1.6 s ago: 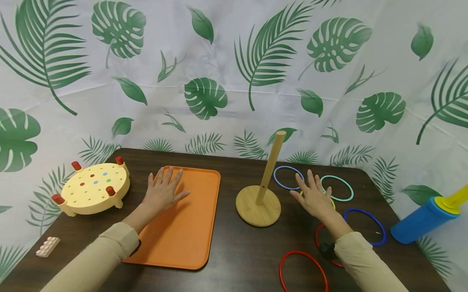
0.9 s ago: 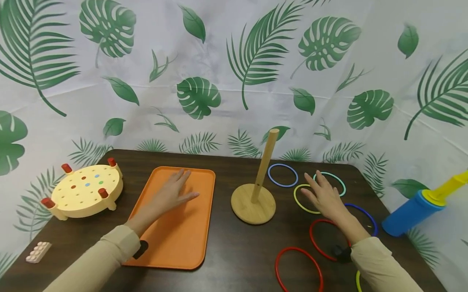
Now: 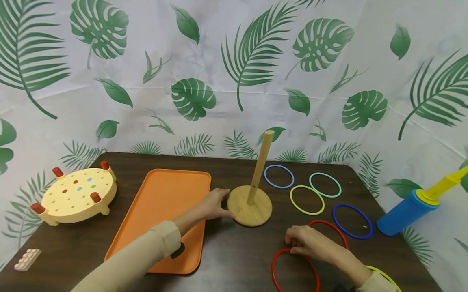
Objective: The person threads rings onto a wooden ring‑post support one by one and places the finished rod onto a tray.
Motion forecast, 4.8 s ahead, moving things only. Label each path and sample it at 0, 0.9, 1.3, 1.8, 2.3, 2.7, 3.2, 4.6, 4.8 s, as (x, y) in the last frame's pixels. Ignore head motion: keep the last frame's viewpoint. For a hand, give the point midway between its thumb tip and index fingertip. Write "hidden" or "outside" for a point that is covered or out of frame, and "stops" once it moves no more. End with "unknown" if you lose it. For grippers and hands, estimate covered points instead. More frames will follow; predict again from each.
red plastic ring: (295, 273) (289, 248) (293, 178) (281, 136) (264, 159) (254, 191) (250, 204) stops
right hand: (290, 249) (295, 226) (306, 168) (294, 133) (279, 155) (270, 186) (265, 195) (271, 194) (281, 195)

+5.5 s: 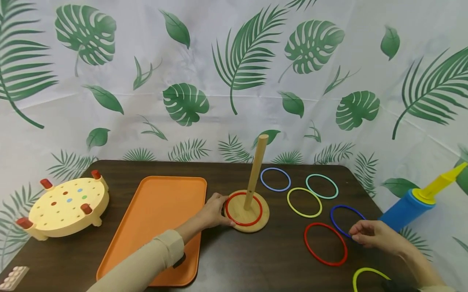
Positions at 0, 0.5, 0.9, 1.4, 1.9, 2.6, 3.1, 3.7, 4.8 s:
bright yellow plastic ring: (377, 288) (377, 288) (378, 286) (364, 280) (339, 230) (308, 158) (268, 150) (256, 182) (244, 208)
right hand: (351, 234) (370, 261) (371, 265) (367, 260) (351, 213) (321, 152) (284, 143) (272, 174) (260, 198)

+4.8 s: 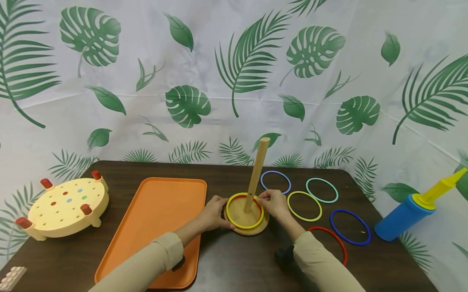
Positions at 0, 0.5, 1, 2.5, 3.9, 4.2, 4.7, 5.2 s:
red plastic ring: (326, 247) (326, 247) (326, 247) (326, 247) (312, 249) (307, 236) (296, 202) (286, 170)
right hand: (260, 201) (259, 200) (259, 199) (307, 208) (315, 228) (313, 217) (309, 185) (301, 156)

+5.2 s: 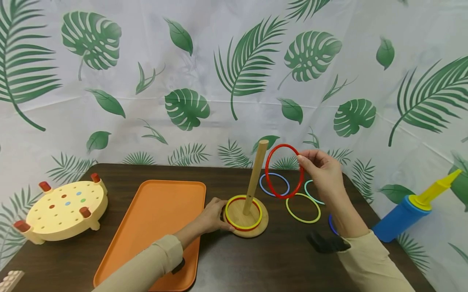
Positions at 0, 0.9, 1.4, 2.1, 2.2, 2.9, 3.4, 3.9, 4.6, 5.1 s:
red plastic ring: (284, 171) (262, 171) (249, 205) (244, 211) stops
right hand: (300, 157) (277, 160) (264, 194) (259, 199) (259, 199) (258, 200) (258, 200) (259, 200) (303, 197) (345, 201)

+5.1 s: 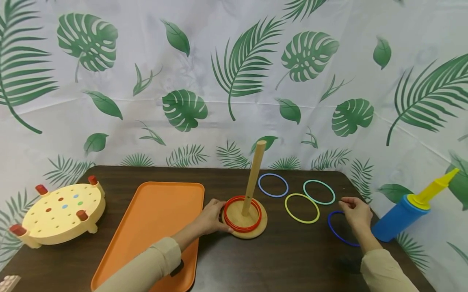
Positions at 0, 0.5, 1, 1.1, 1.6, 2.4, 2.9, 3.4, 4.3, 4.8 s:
dark blue plastic ring: (347, 229) (347, 229) (347, 229) (347, 229) (337, 229) (322, 202) (300, 170) (272, 160) (247, 206) (244, 210)
right hand: (343, 201) (348, 206) (348, 210) (348, 211) (346, 216) (336, 191) (312, 159) (285, 149) (261, 195) (258, 199)

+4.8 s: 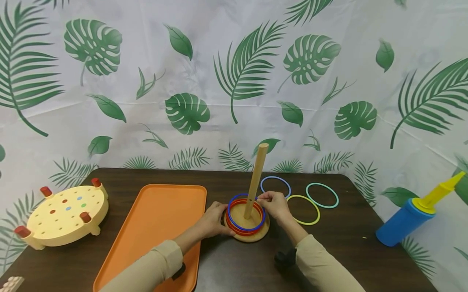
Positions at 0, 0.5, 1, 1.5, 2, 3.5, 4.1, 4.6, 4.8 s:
right hand: (260, 201) (260, 202) (259, 203) (260, 203) (270, 200) (321, 210) stops

